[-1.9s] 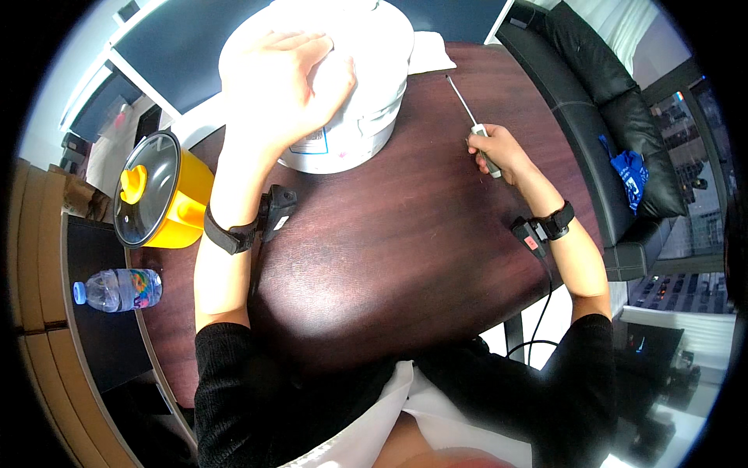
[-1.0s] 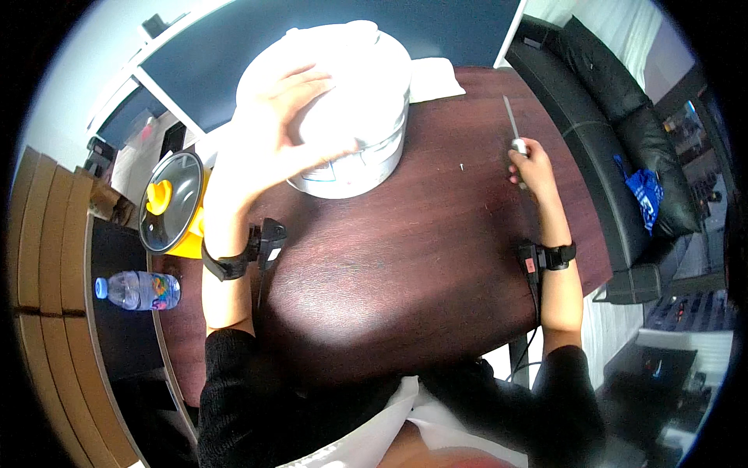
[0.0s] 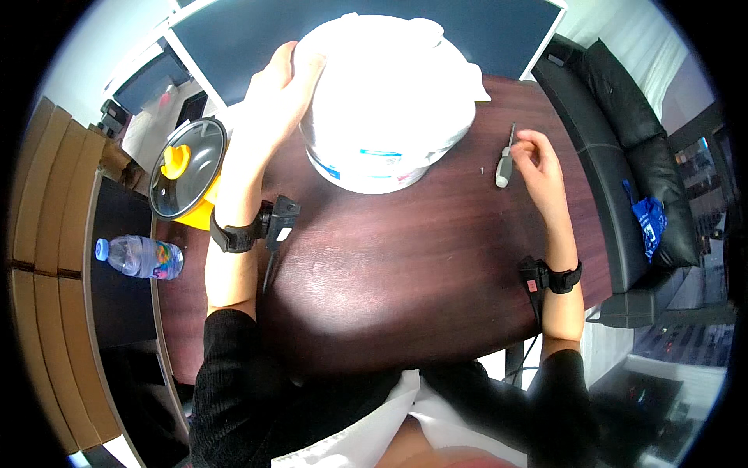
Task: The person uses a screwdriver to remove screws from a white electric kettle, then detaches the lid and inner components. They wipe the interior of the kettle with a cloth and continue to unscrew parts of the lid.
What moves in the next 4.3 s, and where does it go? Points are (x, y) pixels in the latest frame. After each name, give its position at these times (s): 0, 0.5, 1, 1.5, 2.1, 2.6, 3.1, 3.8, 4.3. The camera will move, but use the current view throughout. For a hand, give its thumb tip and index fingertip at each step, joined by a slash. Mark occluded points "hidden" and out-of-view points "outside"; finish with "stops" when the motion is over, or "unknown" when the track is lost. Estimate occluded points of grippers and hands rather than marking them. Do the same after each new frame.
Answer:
small round white steam valve cap: (425, 32) (405, 26) (405, 27) (409, 31) (410, 30) (410, 31) (411, 30) (413, 32) hidden
left hand: (318, 50)/(290, 45) (307, 56)/(273, 53) (388, 99)/(369, 72) stops
right hand: (511, 148)/(515, 133) (400, 160)/(459, 99) (396, 153)/(452, 106) (399, 156)/(456, 107) (402, 153)/(453, 106) (400, 154)/(457, 111) (396, 158)/(455, 107) (399, 158)/(453, 117) (400, 157)/(454, 115)

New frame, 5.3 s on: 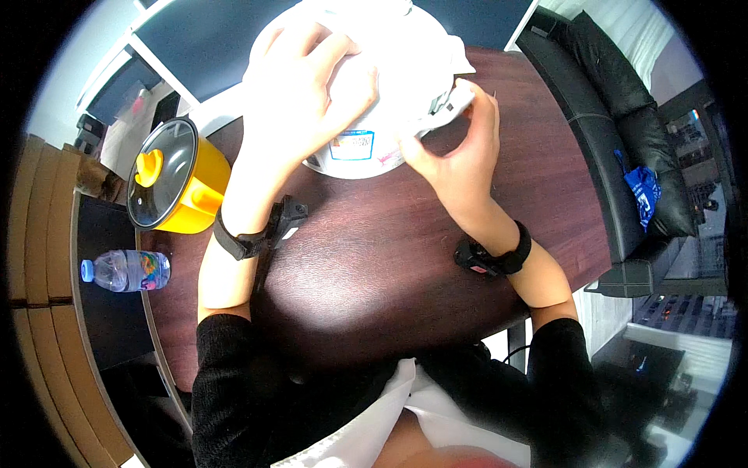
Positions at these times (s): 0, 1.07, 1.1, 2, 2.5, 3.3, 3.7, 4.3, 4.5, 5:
white cooker body: (356, 123) (364, 122) (364, 122) (367, 121) (367, 123) (359, 128) (366, 127) (363, 124) (360, 126) (373, 144)
small white plastic hinge cover: (446, 109) (517, 152) (516, 153) (523, 153) stops
left hand: (365, 71)/(354, 48) (347, 121)/(331, 55) (350, 125)/(333, 54) (345, 124)/(334, 51) (339, 130)/(335, 52) (324, 134)/(333, 51) (325, 131)/(334, 50) (328, 130)/(331, 51) (333, 131)/(331, 52) (392, 126)/(369, 56)
right hand: (396, 134)/(457, 84) (501, 143)/(531, 146) (496, 140)/(527, 147) (526, 84)/(533, 107) (455, 114)/(469, 125) (471, 141)/(475, 136) (527, 122)/(532, 129) (521, 142)/(528, 151) (524, 143)/(536, 153) (517, 80)/(533, 100)

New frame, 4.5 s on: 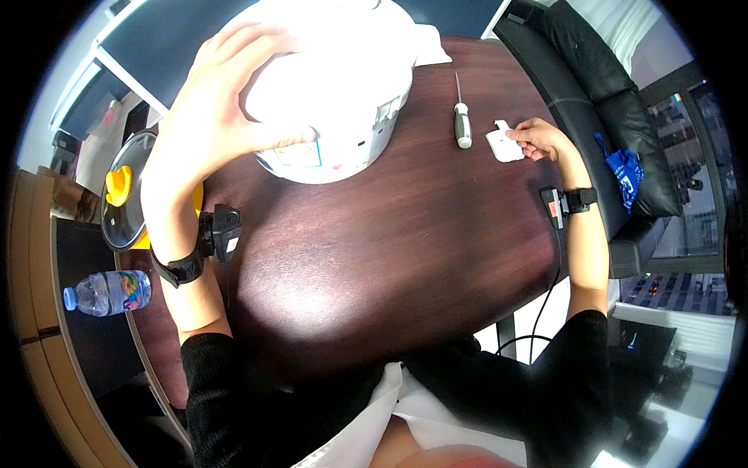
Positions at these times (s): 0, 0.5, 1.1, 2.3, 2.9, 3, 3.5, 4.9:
white cooker body: (330, 126) (344, 145) (337, 135) (332, 135) (329, 139) (322, 143) (328, 139) (330, 102)
white cooker lid with handle: (318, 58) (328, 58) (324, 54) (324, 55) (325, 57) (326, 61) (315, 48) (573, 70)
small round white steam valve cap: hidden outside outside (429, 111) (421, 134) stops
left hand: (300, 134)/(295, 49) (363, 124)/(335, 50) (340, 128)/(323, 49) (341, 128)/(323, 49) (332, 129)/(320, 34) (334, 131)/(320, 27) (245, 22)/(210, 11) (375, 130)/(323, 115)
right hand: (503, 131)/(516, 141) (495, 68)/(513, 88) (380, 9)/outside (430, 94)/(430, 79) outside/(275, 15) outside/(271, 11) outside (605, 54)/(586, 17)

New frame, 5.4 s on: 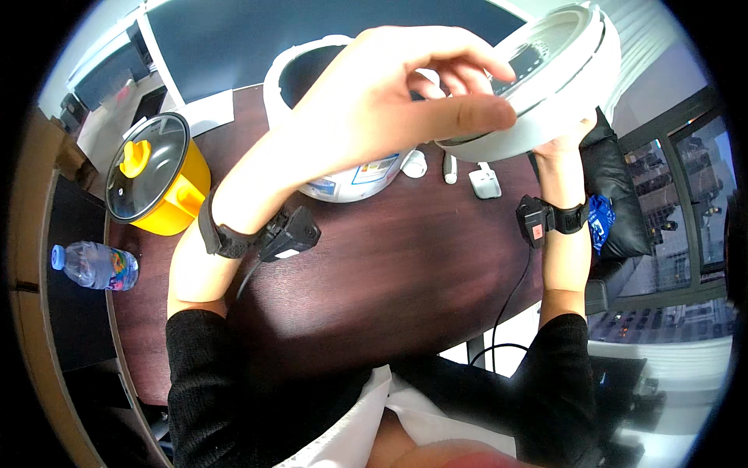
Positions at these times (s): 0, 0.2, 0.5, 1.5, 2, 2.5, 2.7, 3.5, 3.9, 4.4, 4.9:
white cooker lid with handle: (543, 99) (541, 100) (535, 100) (498, 60) (497, 55) (514, 70) (512, 66) (489, 71) (442, 67) (420, 61) (387, 64)
round dimpled metal inner lid: (532, 61) (534, 59) (514, 63) (423, 41) (435, 42) (305, 42) (293, 66) (245, 232) (267, 282) (269, 269) (280, 273)
left hand: (482, 125)/(504, 90) (493, 120)/(505, 93) (494, 103)/(486, 86) outside outside (222, 26)/(235, 16) (204, 53)/(227, 37) (137, 252)/(166, 226) (188, 255)/(213, 253) (225, 237)/(221, 225) (393, 157)/(358, 119)
right hand: (555, 89)/(551, 97) (550, 89)/(546, 103) (544, 82)/(539, 94) (530, 47)/(532, 70) (539, 51)/(527, 48) (539, 55)/(529, 63) (552, 59)/(531, 47) (528, 42)/(518, 47) (492, 1)/(507, 39) outside/(471, 18) outside/(450, 13)

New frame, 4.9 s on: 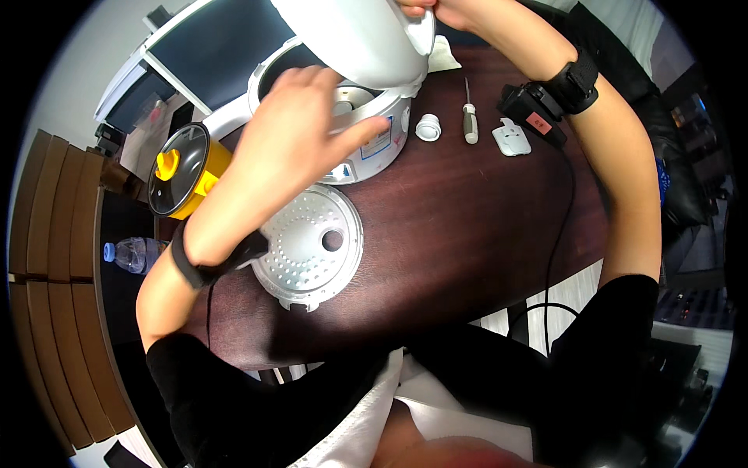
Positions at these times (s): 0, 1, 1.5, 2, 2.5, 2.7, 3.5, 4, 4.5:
white cooker body: (345, 117) (341, 100) (343, 100) (354, 118) (366, 124) (364, 127) (362, 123) (364, 129) (362, 130)
white cooker lid with handle: (356, 35) (491, 36) (528, 41) (368, 44) (355, 42) (352, 49) (364, 43) (344, 57) (345, 50)
left hand: (380, 117)/(344, 90) (402, 120)/(382, 106) (404, 121)/(383, 105) (406, 126)/(398, 95) (405, 130)/(382, 102) (396, 132)/(378, 102) (407, 131)/(384, 101) (406, 129)/(393, 86) (398, 126)/(376, 96)
right hand: outside (540, 7)/outside (561, 18)/(545, 36) outside outside outside outside outside outside

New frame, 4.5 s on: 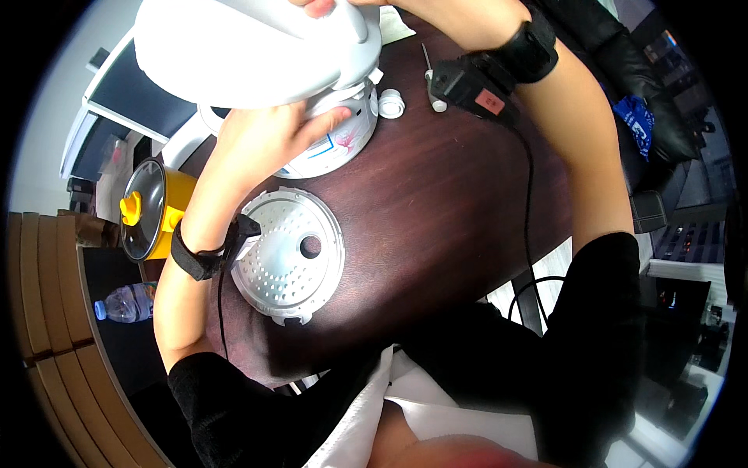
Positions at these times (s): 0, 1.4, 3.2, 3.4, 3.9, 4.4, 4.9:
white cooker body: (310, 126) (277, 88) (317, 75) (315, 78) (325, 87) (330, 92) (343, 84)
white cooker lid with handle: (257, 47) outside outside outside outside outside outside
left hand: (345, 112)/(316, 85) (377, 99)/(355, 97) (423, 69)/(402, 78) (422, 78)/(396, 84) (347, 132)/(308, 112) (336, 10)/(302, 28) (328, 21)/(309, 10)

